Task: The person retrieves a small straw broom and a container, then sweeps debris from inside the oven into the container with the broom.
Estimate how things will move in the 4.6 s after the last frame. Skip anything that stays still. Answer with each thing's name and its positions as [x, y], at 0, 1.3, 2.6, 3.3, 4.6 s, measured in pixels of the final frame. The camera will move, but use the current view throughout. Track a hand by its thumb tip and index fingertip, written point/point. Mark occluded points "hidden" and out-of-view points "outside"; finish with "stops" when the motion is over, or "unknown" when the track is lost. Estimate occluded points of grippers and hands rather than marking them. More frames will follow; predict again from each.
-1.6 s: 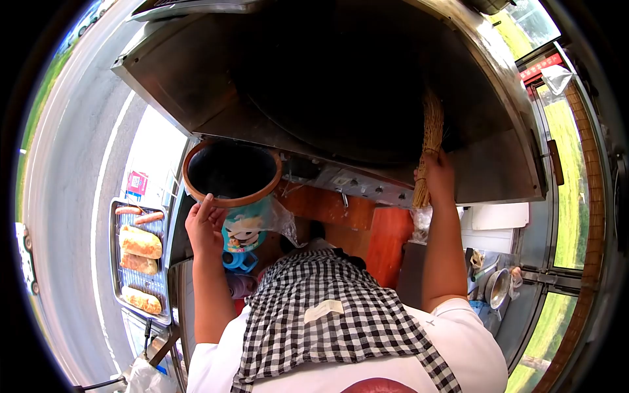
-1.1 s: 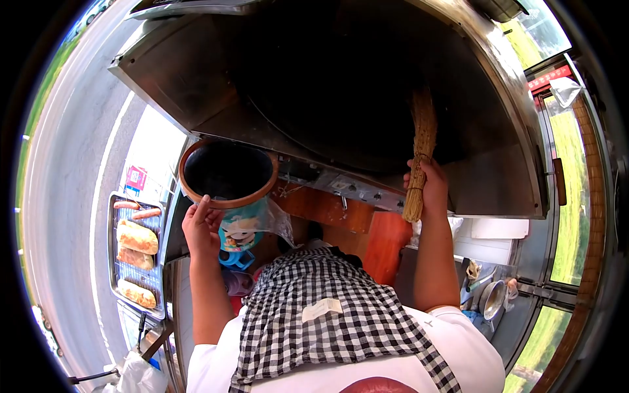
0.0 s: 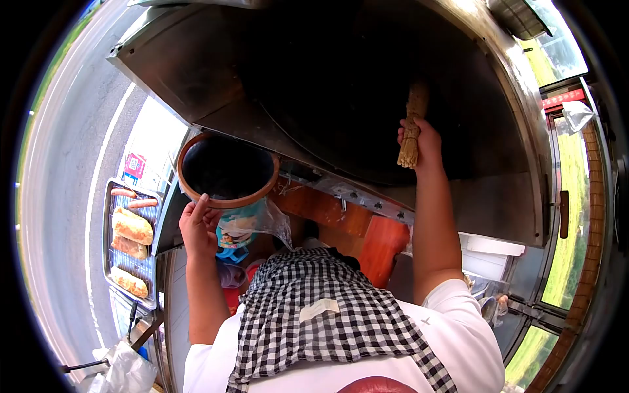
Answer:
small straw broom: [415, 118] [373, 154] [328, 174] [386, 130] [316, 188]
round container with orange-brown rim and dark inside: [228, 171] [227, 174] [255, 205] [258, 203] [248, 204]
left hand: [203, 195]/[203, 200] [203, 201]/[203, 204] [230, 225]/[227, 231] [230, 224]/[227, 228] [222, 221]/[219, 229]
right hand: [415, 117]/[405, 118] [378, 173]/[371, 161] [350, 205]/[346, 183] [391, 146]/[388, 130] [354, 203]/[340, 178]

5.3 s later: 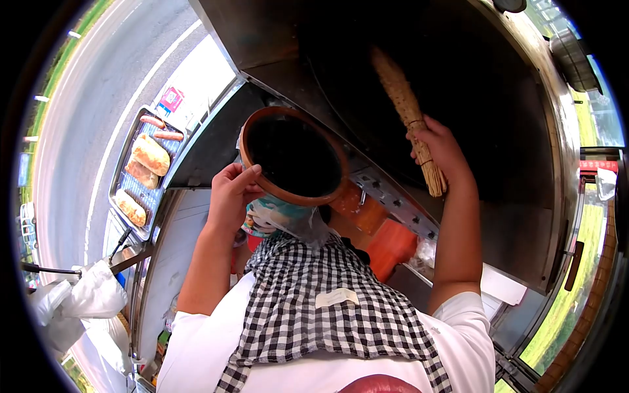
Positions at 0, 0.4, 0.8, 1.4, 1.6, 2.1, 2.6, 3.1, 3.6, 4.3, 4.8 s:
small straw broom: [411, 116] [408, 144] [465, 153] [457, 126] [457, 124] [454, 116] [438, 104] [387, 135] [449, 122] [374, 153] [439, 168]
left hand: [256, 165]/[252, 170] [257, 167]/[251, 174] [260, 169]/[256, 173] stops
right hand: [416, 132]/[413, 118] [430, 185]/[424, 154] [465, 171]/[463, 158] [460, 135]/[451, 129] [458, 130]/[449, 125] [456, 120]/[448, 115] [440, 107]/[433, 103] [408, 161]/[397, 143] [453, 136]/[445, 127] [403, 180]/[389, 158] [441, 197]/[442, 177]

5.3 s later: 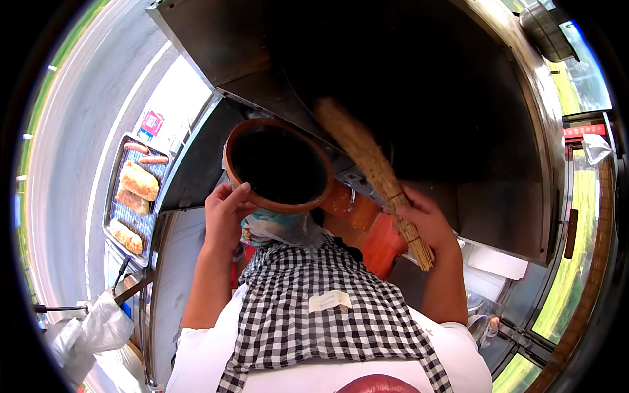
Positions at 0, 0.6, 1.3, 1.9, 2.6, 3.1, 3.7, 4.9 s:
small straw broom: [381, 177] [402, 143] [410, 131] [409, 134] [419, 118] [349, 148] [336, 198] [423, 174]
right hand: [402, 205]/[398, 183] [414, 176]/[408, 155] [419, 149]/[410, 138] [414, 150]/[407, 143] [424, 133]/[417, 123] [377, 167]/[364, 150] [363, 236]/[363, 206] [424, 208]/[427, 188]

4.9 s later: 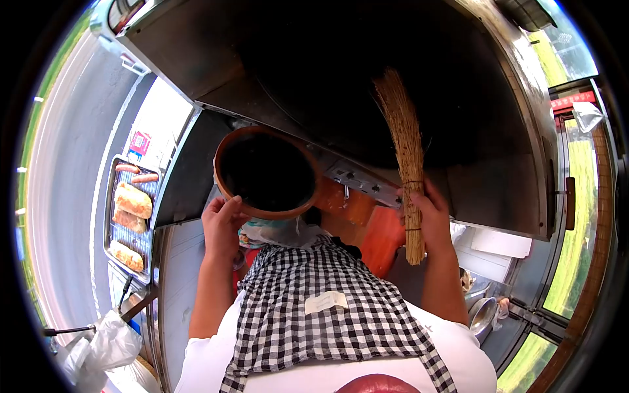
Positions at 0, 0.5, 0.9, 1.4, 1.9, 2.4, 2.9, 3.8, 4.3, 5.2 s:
small straw broom: [409, 159] [429, 144] [429, 114] [397, 94] [401, 90] [395, 84] [376, 78] [373, 171] [382, 181] [401, 125]
right hand: [414, 193]/[415, 172] [432, 164]/[427, 154] [431, 116]/[422, 115] [401, 94]/[391, 97] [403, 90]/[395, 88] [396, 84]/[387, 84] [380, 78]/[372, 81] [391, 202]/[390, 181] [397, 209]/[393, 193] [403, 144]/[397, 132]

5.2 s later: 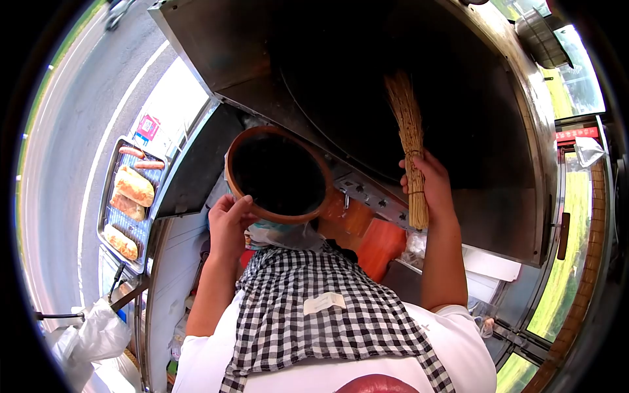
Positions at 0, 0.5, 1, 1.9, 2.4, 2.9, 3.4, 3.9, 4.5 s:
small straw broom: [412, 144] [414, 137] [410, 108] [402, 94] [411, 97] [380, 122] [404, 159] [389, 181] [379, 143]
right hand: [412, 162]/[407, 150] [421, 148]/[410, 140] [414, 110]/[404, 109] [406, 89]/[393, 91] [417, 93]/[404, 94] [392, 128]/[380, 127] [413, 180]/[407, 162] [404, 207]/[397, 191] [386, 157]/[380, 148]

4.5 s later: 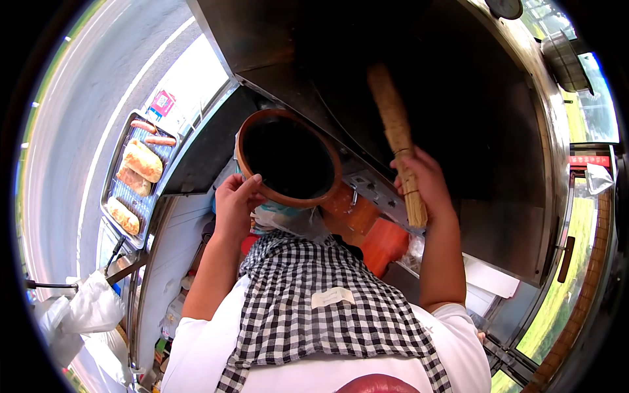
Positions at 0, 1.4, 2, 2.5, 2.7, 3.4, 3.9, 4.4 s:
small straw broom: [400, 142] [399, 131] [445, 133] [369, 114] [359, 151] [411, 178] [447, 238] [391, 263]
round container with orange-brown rim and dark inside: [288, 158] [280, 152] [279, 151] [278, 151] [275, 152] [288, 161] [313, 182] [317, 190]
left hand: [257, 174]/[252, 181] [246, 172]/[243, 178] [245, 172]/[241, 178] [247, 171]/[243, 176] [245, 172]/[242, 177] [256, 181]/[252, 186] [275, 195]/[271, 196] [283, 197]/[277, 199]
right hand: [406, 157]/[400, 147] [408, 150]/[399, 140] [449, 138]/[440, 132] [383, 128]/[373, 120] [392, 177]/[376, 157] [420, 212]/[418, 189] [433, 262]/[439, 248] [386, 280]/[385, 270]

